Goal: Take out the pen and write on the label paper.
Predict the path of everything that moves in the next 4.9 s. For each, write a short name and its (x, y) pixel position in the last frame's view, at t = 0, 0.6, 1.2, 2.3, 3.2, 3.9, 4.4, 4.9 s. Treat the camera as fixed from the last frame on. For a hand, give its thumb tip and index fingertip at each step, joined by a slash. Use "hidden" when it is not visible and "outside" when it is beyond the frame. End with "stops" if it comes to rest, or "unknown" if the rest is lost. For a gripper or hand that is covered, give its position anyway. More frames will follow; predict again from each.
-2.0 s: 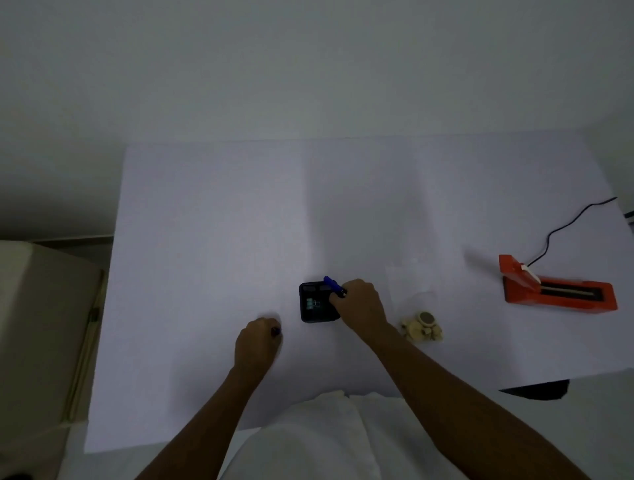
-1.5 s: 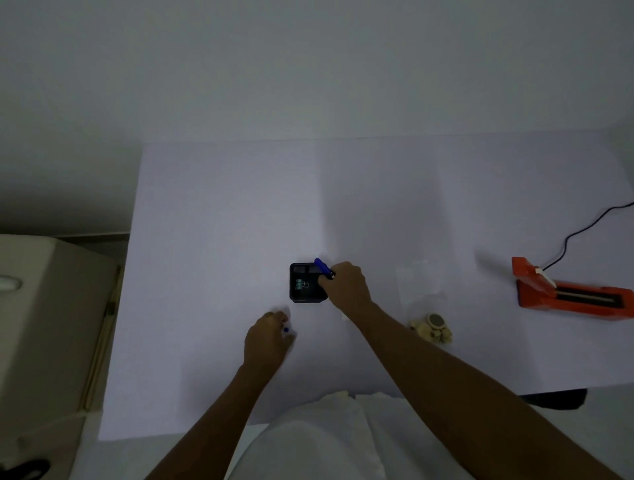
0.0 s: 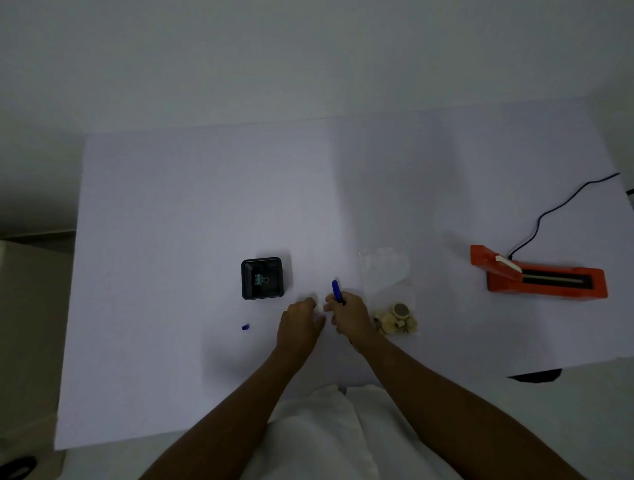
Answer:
blue marker pen: (340, 298) (327, 297) (344, 293) (329, 298) (329, 290) (329, 297) (314, 300) (309, 305)
small white label sticker: (320, 310) (318, 308) (316, 306) hidden (313, 313) (306, 316) (295, 316) (294, 317)
left hand: (325, 314)/(317, 313) (312, 308)/(314, 315) (312, 312)/(312, 316) (314, 307)/(314, 312) (308, 309)/(308, 313) (301, 314)/(301, 313) (289, 311)/(291, 313) (287, 311)/(288, 314)
right hand: (332, 301)/(327, 301) (319, 301)/(319, 311) (338, 295)/(333, 296) (320, 305)/(320, 312) (321, 271)/(321, 300) (318, 278)/(309, 305) (303, 288)/(295, 305) (294, 297)/(298, 318)

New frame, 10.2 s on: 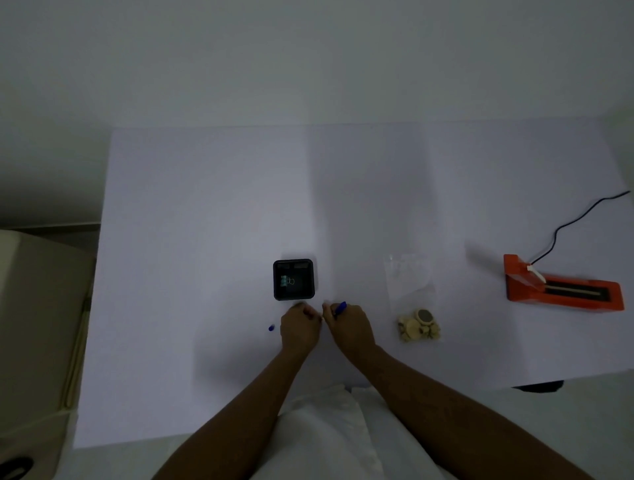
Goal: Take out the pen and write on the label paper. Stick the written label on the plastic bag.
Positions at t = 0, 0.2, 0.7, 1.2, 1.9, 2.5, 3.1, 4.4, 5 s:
blue marker pen: (337, 312) (338, 312) (337, 320) (341, 322) (374, 323) (396, 329) (410, 294) (308, 268) (303, 268)
small blue pen cap: (271, 328) (271, 328) (271, 328) (281, 323) (303, 313) (328, 318) (350, 309) hidden hidden
left hand: (315, 315)/(315, 319) (315, 315)/(314, 318) (313, 314)/(314, 319) (284, 323)/(273, 311) (291, 316)/(302, 312) (315, 321)/(329, 313) (336, 317)/(350, 309) (303, 300)/(279, 258) (310, 303)/(307, 300)
right hand: (327, 303)/(333, 327) (327, 304)/(333, 327) (324, 312)/(320, 320) (323, 313)/(323, 324) (345, 308)/(318, 313) (374, 315)/(335, 318) (376, 270)/(370, 314) (306, 265)/(307, 265) (336, 307)/(328, 295)

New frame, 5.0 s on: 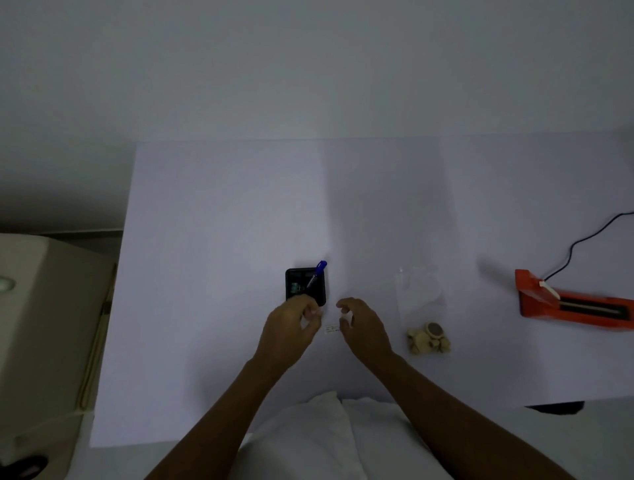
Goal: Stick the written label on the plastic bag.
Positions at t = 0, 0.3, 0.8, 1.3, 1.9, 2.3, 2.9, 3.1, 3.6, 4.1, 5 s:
small white label sticker: (334, 329) (334, 329) (331, 327) (330, 328) (328, 329) (327, 329) (322, 333) (321, 334) (317, 337) (361, 326) (440, 325)
left hand: (319, 313)/(317, 311) (319, 334)/(315, 331) (323, 337)/(317, 327) (310, 340)/(303, 332) (305, 348)/(300, 337) (314, 338)/(309, 332) (310, 339)/(304, 332) (310, 340)/(304, 333) (313, 338)/(314, 338) (355, 322)/(359, 329) (399, 314)/(405, 326)
right hand: (345, 319)/(338, 306) (342, 335)/(333, 316) (339, 335)/(333, 321) (323, 332)/(329, 339) (328, 333)/(330, 338) (334, 332)/(335, 335) (330, 340)/(331, 346) (331, 339)/(330, 346) (317, 335)/(322, 339) (366, 325)/(362, 332) (444, 332)/(442, 339)

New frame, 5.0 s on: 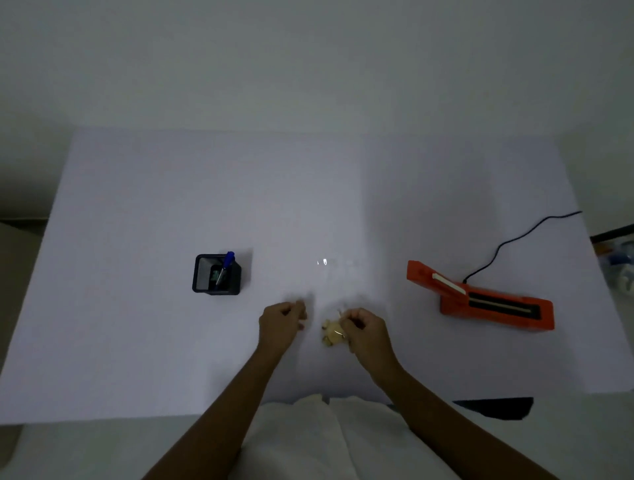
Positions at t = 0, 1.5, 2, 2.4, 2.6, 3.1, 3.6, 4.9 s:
small white label sticker: (341, 314) (342, 293) stops
left hand: (301, 302)/(307, 314) (336, 295)/(335, 304) (339, 293)/(335, 302) (341, 293)/(329, 300) (338, 296)/(326, 299) (333, 298)/(326, 299) (337, 293)/(325, 299) (327, 297)/(319, 301)
right hand: (344, 321)/(342, 328) (346, 297)/(352, 301) (344, 296)/(353, 303) (344, 296)/(356, 299) (346, 296)/(361, 298) (337, 294)/(358, 297) (351, 296)/(363, 298) (359, 299)/(371, 305)

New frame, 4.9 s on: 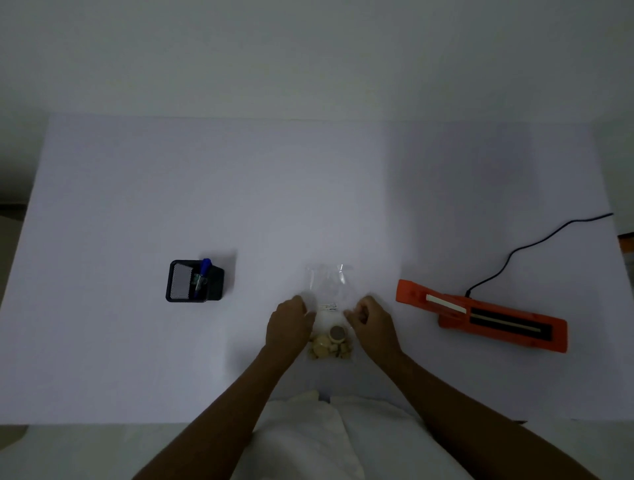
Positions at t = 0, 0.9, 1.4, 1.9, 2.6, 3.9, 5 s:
black mesh pen holder: (195, 281) (195, 281) (195, 281) (195, 281) (204, 226) (210, 212) (210, 212)
blue marker pen: (202, 274) (202, 274) (202, 274) (202, 274) (211, 219) (216, 201) (216, 201)
small white label sticker: (330, 308) (334, 224) (336, 220) (336, 220) (336, 220) (336, 220) hidden
clear plastic bag of herb slices: (330, 316) (333, 233) stops
orange heat sealer: (499, 321) (499, 321) (499, 321) (499, 321) (499, 321) (499, 321) (484, 263)
left hand: (312, 308)/(304, 312) (313, 257)/(310, 253) (310, 248)/(297, 239) (170, 271)/(154, 262) (169, 214)/(187, 223) (402, 335)/(389, 308) (463, 256)/(452, 251)
right hand: (348, 311)/(359, 319) (354, 262)/(357, 250) (351, 257)/(365, 244) (232, 305)/(238, 284) (212, 240)/(209, 234) (424, 351)/(420, 339) (539, 306)/(543, 280)

